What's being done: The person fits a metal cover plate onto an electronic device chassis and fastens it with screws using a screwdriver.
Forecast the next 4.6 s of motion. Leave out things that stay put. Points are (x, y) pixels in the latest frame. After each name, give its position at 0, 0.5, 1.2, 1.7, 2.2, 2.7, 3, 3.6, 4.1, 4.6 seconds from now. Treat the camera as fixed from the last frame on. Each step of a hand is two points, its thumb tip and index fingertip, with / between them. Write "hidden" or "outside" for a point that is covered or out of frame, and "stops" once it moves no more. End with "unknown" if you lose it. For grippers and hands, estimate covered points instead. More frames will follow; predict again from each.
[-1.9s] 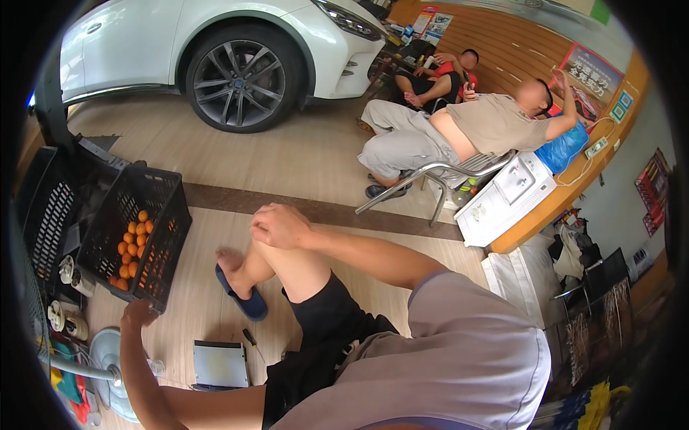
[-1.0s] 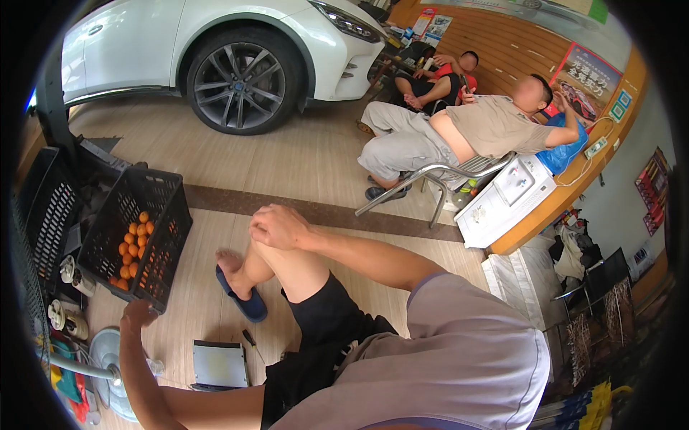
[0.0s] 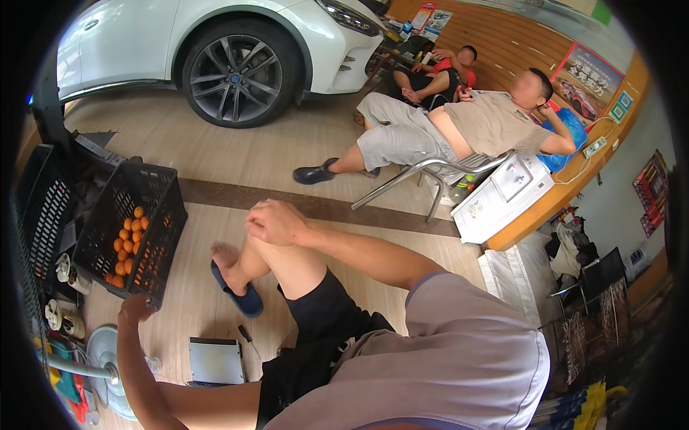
left hand: (151, 311)/(147, 301) (152, 310)/(147, 300) (152, 312)/(148, 302) (154, 313)/(150, 304) (157, 311)/(152, 303) (160, 322)/(155, 308) (156, 333)/(150, 330) (212, 368)/(210, 384) (210, 367)/(206, 384) (209, 367)/(206, 388)
right hand: (252, 227)/(253, 223) (252, 226)/(254, 223) (253, 226)/(255, 222) (253, 226)/(254, 223) (253, 225)/(254, 222) (252, 225)/(257, 219) (191, 266)/(191, 247) (212, 354)/(217, 336) (210, 354)/(214, 331) (211, 353)/(213, 331)

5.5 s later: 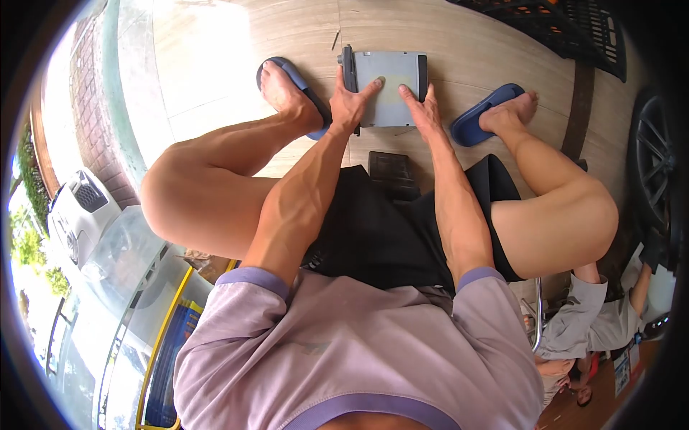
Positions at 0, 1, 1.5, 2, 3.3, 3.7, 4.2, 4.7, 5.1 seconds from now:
left hand: (382, 85)/(339, 71) (349, 68)/(345, 67) (342, 68)/(355, 72) (342, 68)/(352, 75) (342, 69)/(348, 71) (342, 69)/(347, 70) (341, 68)/(348, 71) (339, 68)/(357, 74) (341, 67)/(354, 69)
right hand: (400, 88)/(421, 84) (409, 91)/(430, 89) (411, 92)/(419, 93) (415, 88)/(418, 89) (417, 86)/(417, 80) (413, 88)/(416, 84) (406, 93)/(417, 87) (408, 92)/(422, 86) (412, 92)/(422, 86)

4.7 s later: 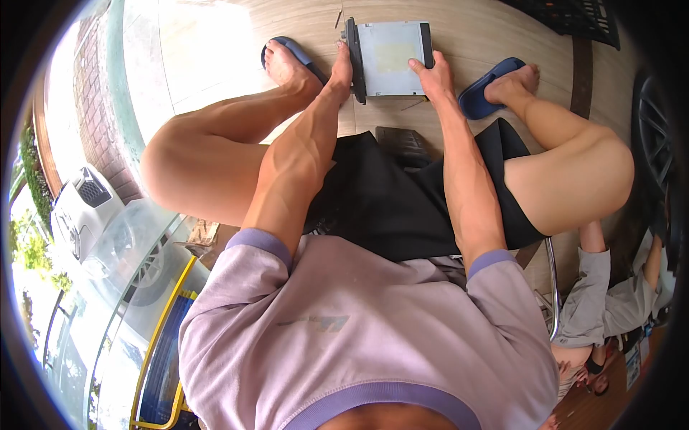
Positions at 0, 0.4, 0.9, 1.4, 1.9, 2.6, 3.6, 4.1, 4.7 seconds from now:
black and yellow screwdriver: hidden hidden hidden hidden hidden hidden (432, 89) (461, 85) (435, 86)
left hand: (341, 41)/(358, 50) (343, 41)/(356, 46) (363, 42)/(344, 44) (374, 46)/(342, 46) (373, 44)/(341, 45) (380, 46)/(338, 43) (396, 53)/(339, 40) stops
right hand: (410, 60)/(423, 56) (413, 59)/(422, 54) (410, 62)/(434, 53) (408, 63)/(435, 54) (406, 63)/(434, 55) (406, 63)/(435, 55) (423, 88)/(432, 99) (454, 80)/(455, 90) (428, 91)/(424, 99)

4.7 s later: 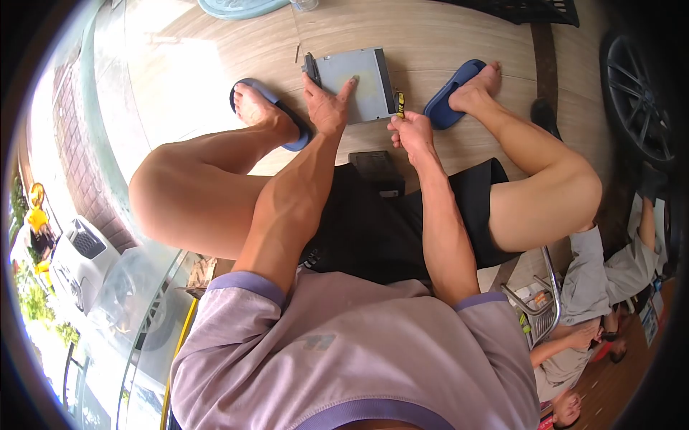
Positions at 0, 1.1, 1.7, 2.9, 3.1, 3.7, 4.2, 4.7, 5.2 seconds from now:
black and yellow screwdriver: (401, 107) (396, 85) (450, 58) (377, 48) (474, 60) (471, 78) (419, 91) (398, 74) (400, 121)
right hand: (395, 114)/(392, 122) (406, 94)/(396, 101) (435, 67)/(435, 70) (394, 63)/(392, 66) (458, 69)/(454, 67) (438, 98)/(427, 95) (404, 108)/(401, 107) (402, 102)/(398, 97) (388, 142)/(389, 138)

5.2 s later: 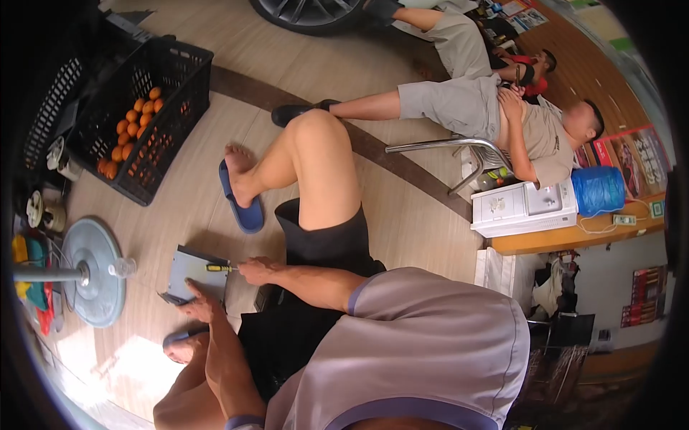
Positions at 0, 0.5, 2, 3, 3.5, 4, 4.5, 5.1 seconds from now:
black and yellow screwdriver: (221, 268) (232, 166) (246, 235) (240, 253) stops
left hand: (190, 279)/(176, 304) (184, 279)/(182, 306) (125, 297)/(111, 280) (142, 345)/(114, 317) (142, 351)/(117, 330) (137, 349)/(114, 326) (134, 348)/(116, 335) (130, 348)/(113, 339)
right hand: (247, 275)/(246, 272) (234, 204)/(229, 209) (257, 247)/(261, 242) (232, 244)/(222, 237) stops

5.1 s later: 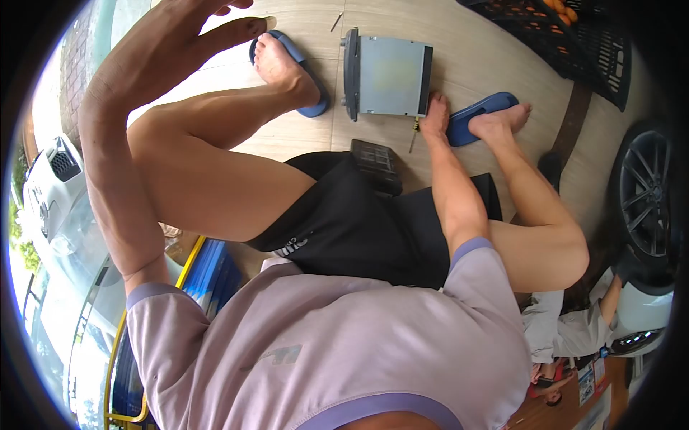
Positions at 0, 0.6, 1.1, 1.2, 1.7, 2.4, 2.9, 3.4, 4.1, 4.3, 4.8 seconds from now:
black and yellow screwdriver: (417, 124) (417, 124) (417, 124) (417, 124) (417, 124) (419, 120) (475, 130) outside (556, 411) (572, 386) (583, 359)
small silver screw: hidden hidden (452, 17) outside hidden hidden (463, 3) outside outside outside outside
left hand: (269, 20)/outside (286, 37)/outside outside outside outside outside/(413, 18) outside/(457, 21) unknown
right hand: (426, 111)/(434, 97) (456, 94)/(455, 95) (466, 23)/(449, 24) (467, 9)/(447, 1) outside (406, 128)/(418, 128) (454, 123)/(462, 128) (544, 417)/(632, 360) (554, 362)/(660, 280) (572, 330)/(662, 253) (580, 270)/(651, 172)

